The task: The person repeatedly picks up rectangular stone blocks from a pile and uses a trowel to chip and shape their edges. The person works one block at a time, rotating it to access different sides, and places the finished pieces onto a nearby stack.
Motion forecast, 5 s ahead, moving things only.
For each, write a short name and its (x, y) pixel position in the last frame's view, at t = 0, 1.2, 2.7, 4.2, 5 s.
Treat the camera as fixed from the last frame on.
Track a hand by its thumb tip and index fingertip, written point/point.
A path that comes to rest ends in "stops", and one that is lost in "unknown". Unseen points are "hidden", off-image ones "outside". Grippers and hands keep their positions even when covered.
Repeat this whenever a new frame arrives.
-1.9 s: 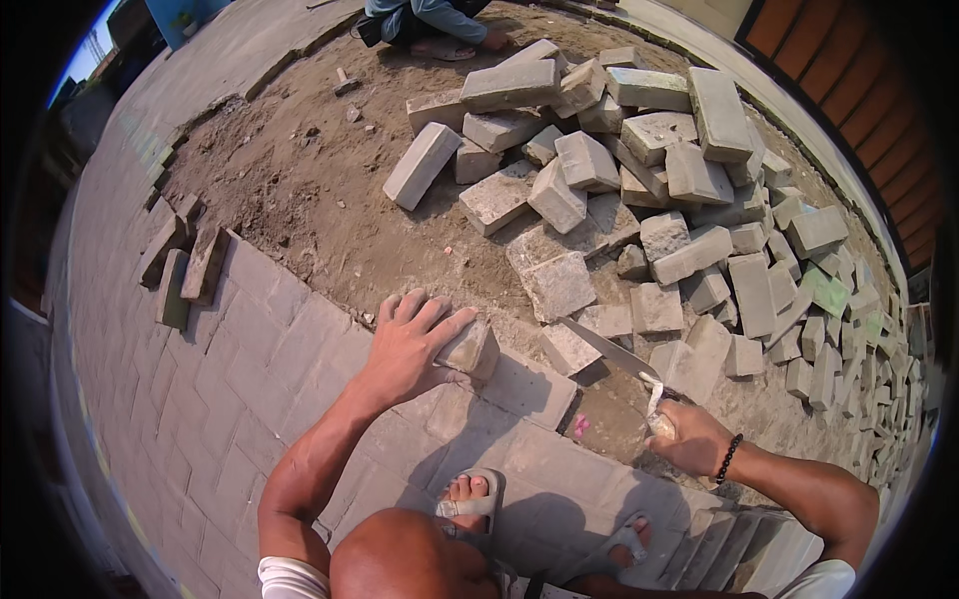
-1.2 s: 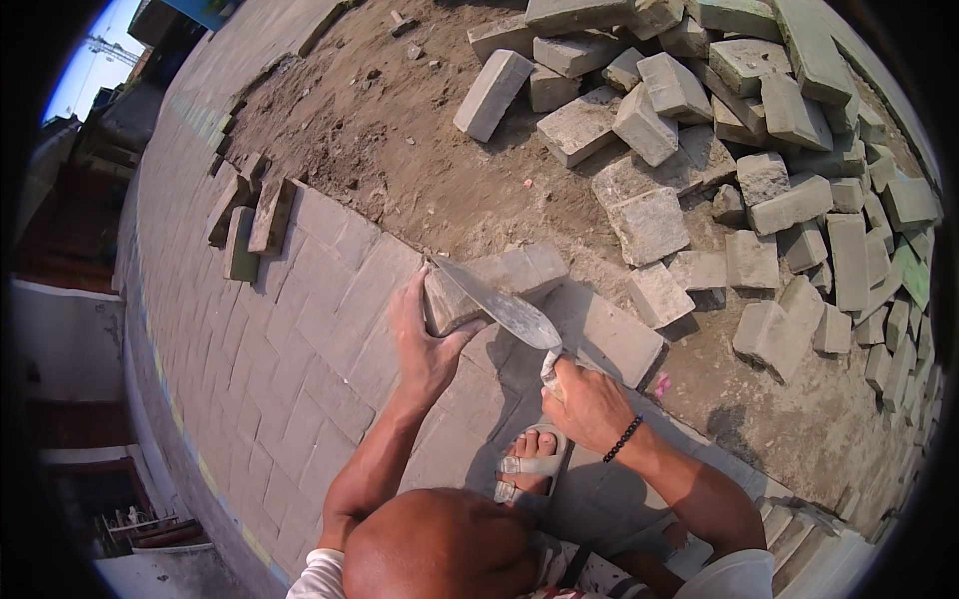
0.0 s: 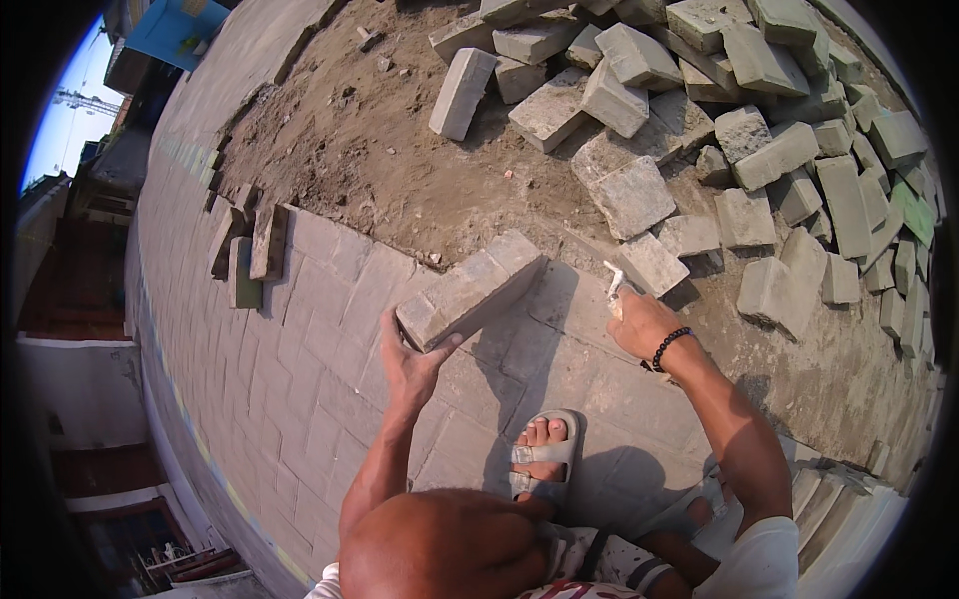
steel trowel with wooden handle: (607, 270) (525, 299) (537, 297) (584, 316) (697, 205)
long rectangular grey paving block: (469, 292) (437, 317) (438, 331) (446, 285) (489, 332)
left hand: (460, 337)/(414, 306) (417, 356)/(394, 327) (432, 375)/(391, 336) (447, 291)/(437, 248) (463, 323)/(498, 312)
right hand: (618, 319)/(628, 303) (539, 358)/(548, 347) (541, 372)/(546, 367) (579, 392)/(591, 384) (728, 297)/(741, 271)

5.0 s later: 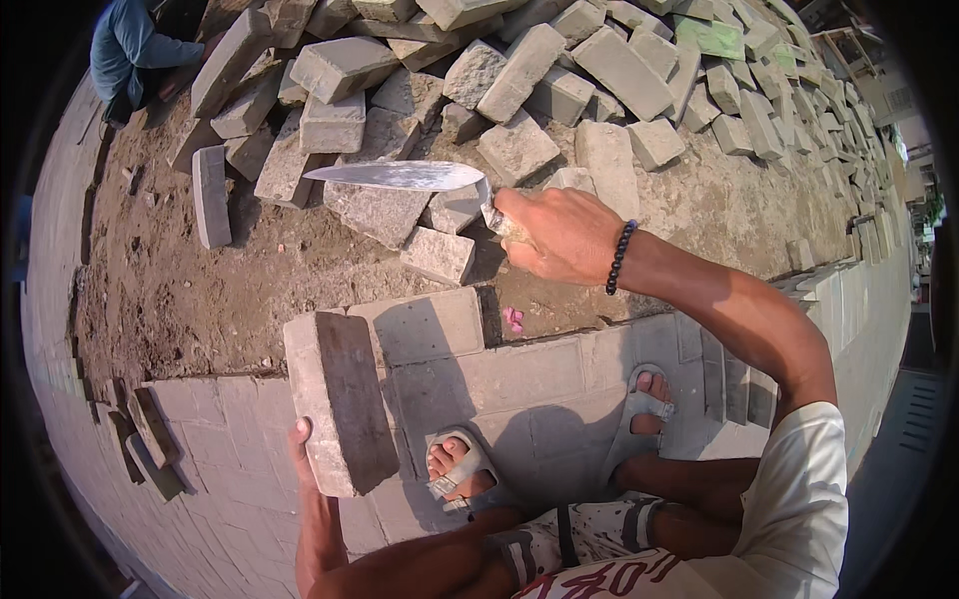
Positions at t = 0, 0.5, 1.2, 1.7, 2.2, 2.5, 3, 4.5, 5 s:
steel trowel with wooden handle: (435, 178) (866, 325) (744, 462) (806, 445) (821, 413) (847, 408) (854, 445) (684, 314) (683, 310)
long rectangular grey paving block: (340, 401) (517, 357) (866, 327) (830, 346) stops
rough square half paving block: (569, 183) (569, 183) (569, 183) (569, 183) (569, 183) (569, 183) (569, 183) (537, 244) (567, 224)
left hand: (299, 421)/(332, 383) (505, 409)/(505, 312) (833, 322)/(852, 319) (819, 322)/(829, 295) (834, 326)/(824, 300) (808, 308)/(810, 275) (516, 91)/(514, 66) (508, 278)/(516, 201) (557, 246)/(553, 202)
right hand: (519, 244)/(520, 210) (836, 383)/(845, 379) (710, 485)/(712, 485) (772, 448)/(770, 448) (816, 413)/(813, 402) (817, 419)/(814, 412) (876, 427)/(868, 421) (697, 389)/(696, 382) (687, 379)/(690, 376)

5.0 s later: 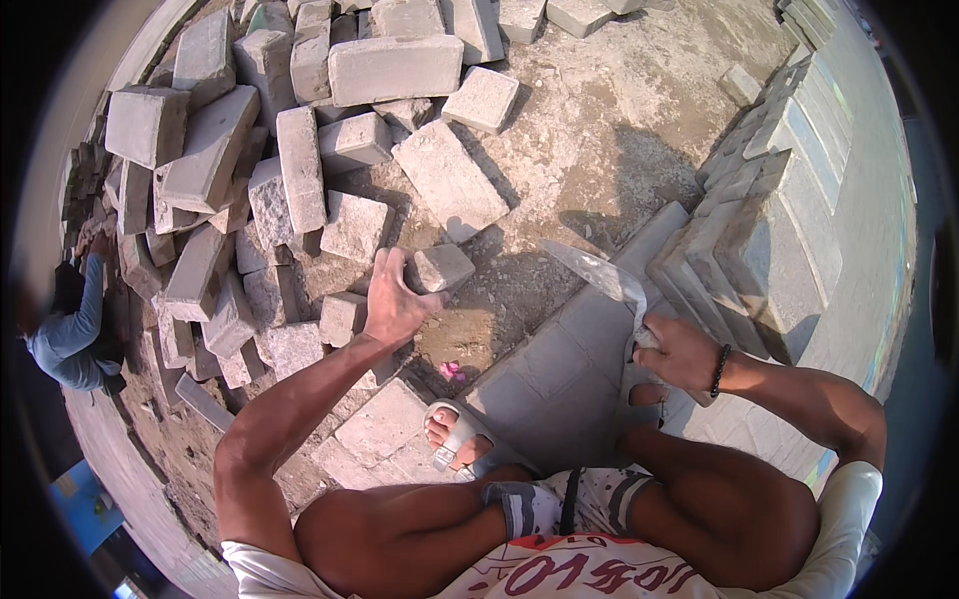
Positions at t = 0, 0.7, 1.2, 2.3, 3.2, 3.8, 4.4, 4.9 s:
steel trowel with wooden handle: (607, 279) (548, 216) (514, 194) (511, 201) (532, 221) (538, 206) (511, 173) (537, 178)
rough square half paving block: (439, 270) (441, 236) (423, 239) (430, 248) (441, 286) (411, 275) (393, 241) (416, 276)
left hand: (441, 298)/(413, 262) (443, 269)/(393, 236) (423, 272)/(379, 239) (422, 294)/(374, 247) (422, 317)/(393, 249) (355, 241)/(394, 232) (344, 223)/(393, 214) (362, 238)/(410, 227)
right hand: (638, 358)/(647, 344) (577, 281)/(589, 259) (544, 280)/(553, 255) (549, 306)/(557, 282) (574, 299)/(578, 272) (585, 305)/(591, 273) (557, 251)/(564, 225) (561, 252)/(566, 225)

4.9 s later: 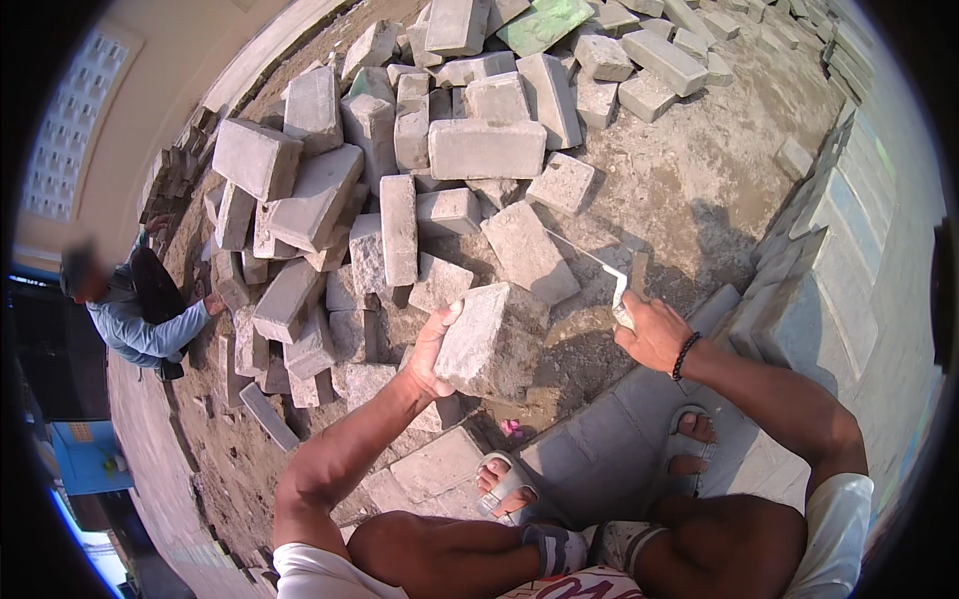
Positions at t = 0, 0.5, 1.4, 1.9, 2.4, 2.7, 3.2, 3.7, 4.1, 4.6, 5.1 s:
steel trowel with wooden handle: (599, 265) (560, 285) (581, 330) (613, 203) (576, 256) (618, 253) (570, 310) (546, 318) (536, 330) (551, 299) (610, 269)
rough square half paving block: (489, 341) (482, 325) (466, 271) (542, 288) (575, 394) (535, 344) (512, 317) (507, 316) (504, 314) (499, 314) (482, 320)
left hand: (450, 303)/(490, 299) (444, 300)/(483, 298) (432, 261)/(452, 246) (522, 302)/(504, 268) (530, 411)/(574, 360) (519, 382)/(516, 325) (516, 354)/(486, 321) (509, 353)/(477, 315) (510, 350)/(473, 318) (507, 348)/(473, 311) (444, 303)/(484, 299)
right hand: (615, 331)/(622, 307) (597, 355)/(603, 328) (618, 388)/(616, 364) (585, 282)/(580, 262) (594, 334)/(571, 333) (606, 330)/(614, 331) (595, 385)/(611, 372) (579, 397)/(596, 379) (572, 407)/(586, 386) (586, 377)/(599, 361) (609, 364)/(619, 345)

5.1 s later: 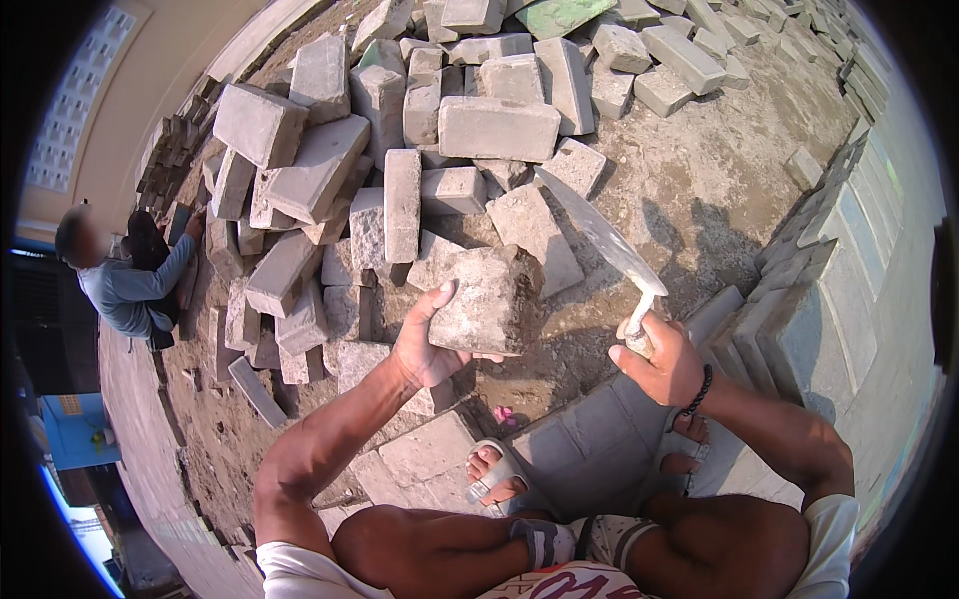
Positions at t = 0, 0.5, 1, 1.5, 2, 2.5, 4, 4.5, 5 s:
steel trowel with wooden handle: (622, 258) (656, 240) (746, 279) (782, 386) (712, 389) (740, 387) (685, 397) (665, 391) (687, 404)
rough square half paving block: (485, 301) (507, 297) (617, 345) (703, 421) (662, 443) (695, 442) (678, 452) stops
smooth grey half paving block: (410, 344) (410, 344) (410, 344) (410, 344) (410, 344) (410, 344) (418, 344) (511, 257) (522, 257)
left hand: (447, 280)/(488, 279) (491, 306)/(488, 286) (570, 370)/(592, 327) (673, 430)/(696, 438) (621, 454)/(644, 457) (645, 443)/(683, 442) (431, 356)/(397, 328) (495, 294)/(475, 247) (509, 277)/(498, 226)
right hand: (615, 356)/(625, 336) (650, 331)/(661, 319) (719, 388)/(729, 374) (736, 474)/(749, 459) (705, 468)/(720, 449) (717, 478)/(730, 462) (691, 480)/(706, 453) (673, 466)/(687, 445) (679, 476)/(692, 457)

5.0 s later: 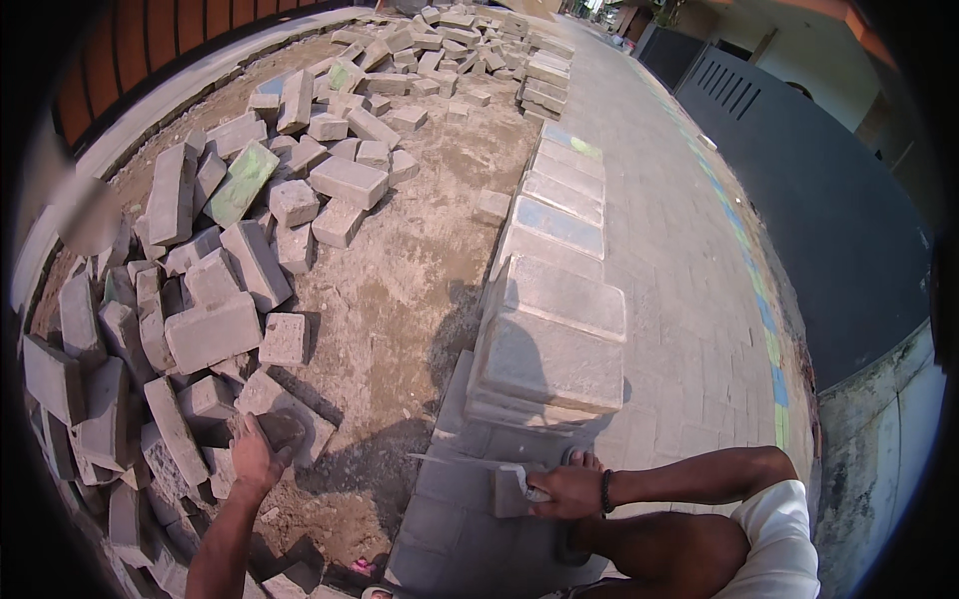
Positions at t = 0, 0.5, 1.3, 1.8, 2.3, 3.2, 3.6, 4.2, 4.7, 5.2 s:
steel trowel with wooden handle: (487, 464) (478, 461) (409, 526) (406, 525) (410, 539) (363, 493) (369, 452) (364, 476) (367, 442) (376, 465)
smooth grey half paving block: (279, 437) (274, 458) (312, 526) (309, 530) (310, 536) (285, 522) (297, 527) (299, 526) (296, 537) (315, 529)
left hand: (286, 457)/(254, 419) (256, 440)/(248, 425) (290, 508)/(325, 491) (284, 518)/(330, 493) (288, 524)/(327, 497) (276, 528)/(290, 507) (284, 531)/(299, 506) (273, 530)/(300, 499) (330, 534)/(289, 503) (372, 539)/(315, 509)
right hand: (530, 514)/(532, 493) (530, 506)/(528, 481) (470, 506)/(458, 490) (463, 513)/(453, 496) (465, 516)/(455, 501) (435, 512)/(432, 492) (433, 500)/(433, 478) (432, 512)/(431, 491) (431, 490)/(433, 467) (447, 503)/(448, 480)

